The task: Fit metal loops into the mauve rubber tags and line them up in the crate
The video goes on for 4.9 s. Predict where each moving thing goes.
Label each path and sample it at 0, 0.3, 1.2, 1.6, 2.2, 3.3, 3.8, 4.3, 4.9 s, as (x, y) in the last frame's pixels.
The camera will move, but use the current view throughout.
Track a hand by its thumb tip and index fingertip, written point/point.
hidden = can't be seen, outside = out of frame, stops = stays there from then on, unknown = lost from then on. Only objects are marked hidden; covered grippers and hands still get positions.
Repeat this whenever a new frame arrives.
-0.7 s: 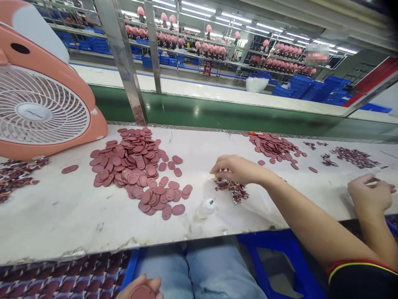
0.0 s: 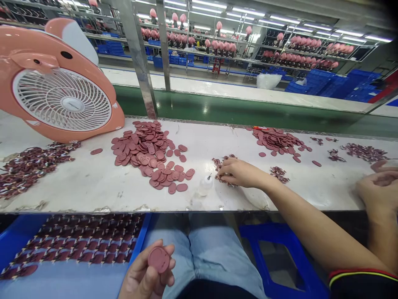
mauve oval rubber tag: hidden (165, 261) (182, 279) (184, 273) (186, 273) (185, 273) (181, 258) (178, 260) (167, 262)
small brown-and-silver loop piece: hidden (227, 162) (188, 268) (188, 268) (187, 273) (192, 288) (181, 259) (175, 264) (163, 264)
right hand: (219, 180)/(218, 176) (228, 165)/(228, 162) (189, 277)/(182, 275) (191, 275)/(185, 273) (190, 278)/(184, 282) (191, 281)/(176, 281) (181, 261)/(178, 266) (177, 272)/(169, 267) (166, 269)/(155, 266)

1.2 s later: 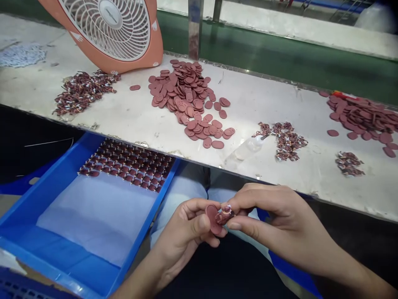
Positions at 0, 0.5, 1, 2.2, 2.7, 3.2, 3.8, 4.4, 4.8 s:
mauve oval rubber tag: (213, 219) (214, 215) (214, 215) (217, 216) (210, 203) (207, 203) (197, 201) (171, 177) (103, 183)
small brown-and-silver loop piece: (225, 213) (223, 213) (221, 217) (227, 230) (215, 204) (210, 205) (196, 201) (159, 188) (89, 192)
left hand: (210, 217)/(219, 211) (209, 212)/(220, 208) (210, 212)/(219, 212) (212, 215)/(216, 204) (211, 199)/(214, 199) (203, 200)/(209, 201) (186, 197)/(198, 198) (165, 188)/(166, 191) (97, 183)/(97, 184)
right hand: (228, 221)/(222, 217) (227, 220)/(223, 217) (226, 222)/(220, 223) (227, 225)/(214, 220) (216, 205)/(213, 208) (213, 213)/(205, 206) (201, 206)/(191, 200) (170, 194)/(162, 187) (195, 200)/(189, 199)

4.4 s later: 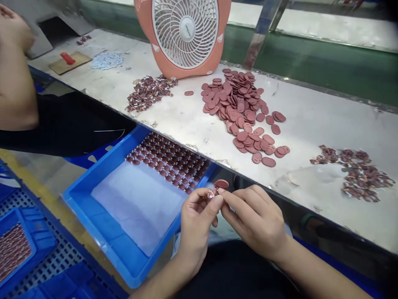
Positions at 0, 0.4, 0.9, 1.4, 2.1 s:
mauve oval rubber tag: (221, 184) (146, 171) (144, 167) (143, 163) (143, 163)
mauve oval rubber tag: (257, 158) (257, 158) (257, 158) (257, 158) (257, 183)
translucent glue bottle: (314, 176) (314, 176) (314, 176) (314, 176) (346, 191)
small brown-and-silver loop piece: (212, 194) (135, 177) (137, 167) (139, 159) (139, 159)
left hand: (221, 196)/(216, 198) (141, 171)/(140, 171) unknown
right hand: (223, 203)/(219, 194) (244, 214)/(241, 213) (261, 216)/(257, 210) (300, 211)/(314, 197) (322, 190)/(328, 178)

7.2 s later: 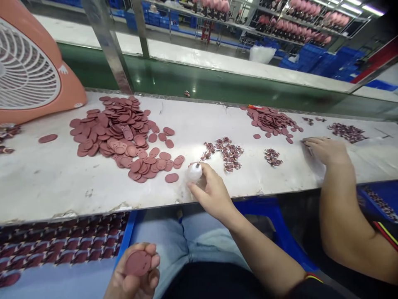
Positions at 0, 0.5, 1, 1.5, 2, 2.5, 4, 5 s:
mauve oval rubber tag: (145, 272) (145, 264) (168, 278) (166, 285) (165, 282) (166, 278) (164, 272) (154, 292)
small brown-and-silver loop piece: (229, 168) (232, 168) (190, 254) (165, 284) (161, 287) (157, 287) (159, 286) (148, 288)
right hand: (189, 185)/(191, 166) (226, 168)/(230, 167) (198, 250)/(189, 248) (179, 278)/(162, 285) (175, 285)/(161, 292) (174, 281)/(153, 294) (172, 280)/(165, 293) (161, 276)/(146, 275)

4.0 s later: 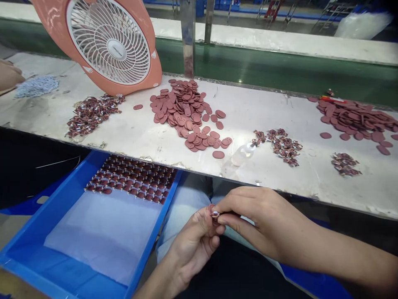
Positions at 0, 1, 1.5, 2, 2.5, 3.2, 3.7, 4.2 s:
mauve oval rubber tag: (213, 213) (207, 219) (208, 218) (202, 203) (172, 188) (115, 196) (115, 196) hidden
small brown-and-silver loop piece: (216, 214) (208, 212) (207, 213) (202, 207) (160, 198) (103, 202) (106, 200) hidden
left hand: (212, 211)/(215, 217) (198, 208)/(212, 215) (196, 209)/(209, 217) (186, 203)/(205, 203) (172, 196)/(170, 199) (111, 197)/(106, 198) (114, 197)/(109, 197) (116, 179)/(105, 175)
right hand: (223, 217)/(216, 223) (222, 206)/(209, 202) (216, 221)/(206, 212) (208, 210)/(200, 206) (177, 204)/(169, 197) (196, 204)/(187, 203) (199, 204)/(190, 200) unknown

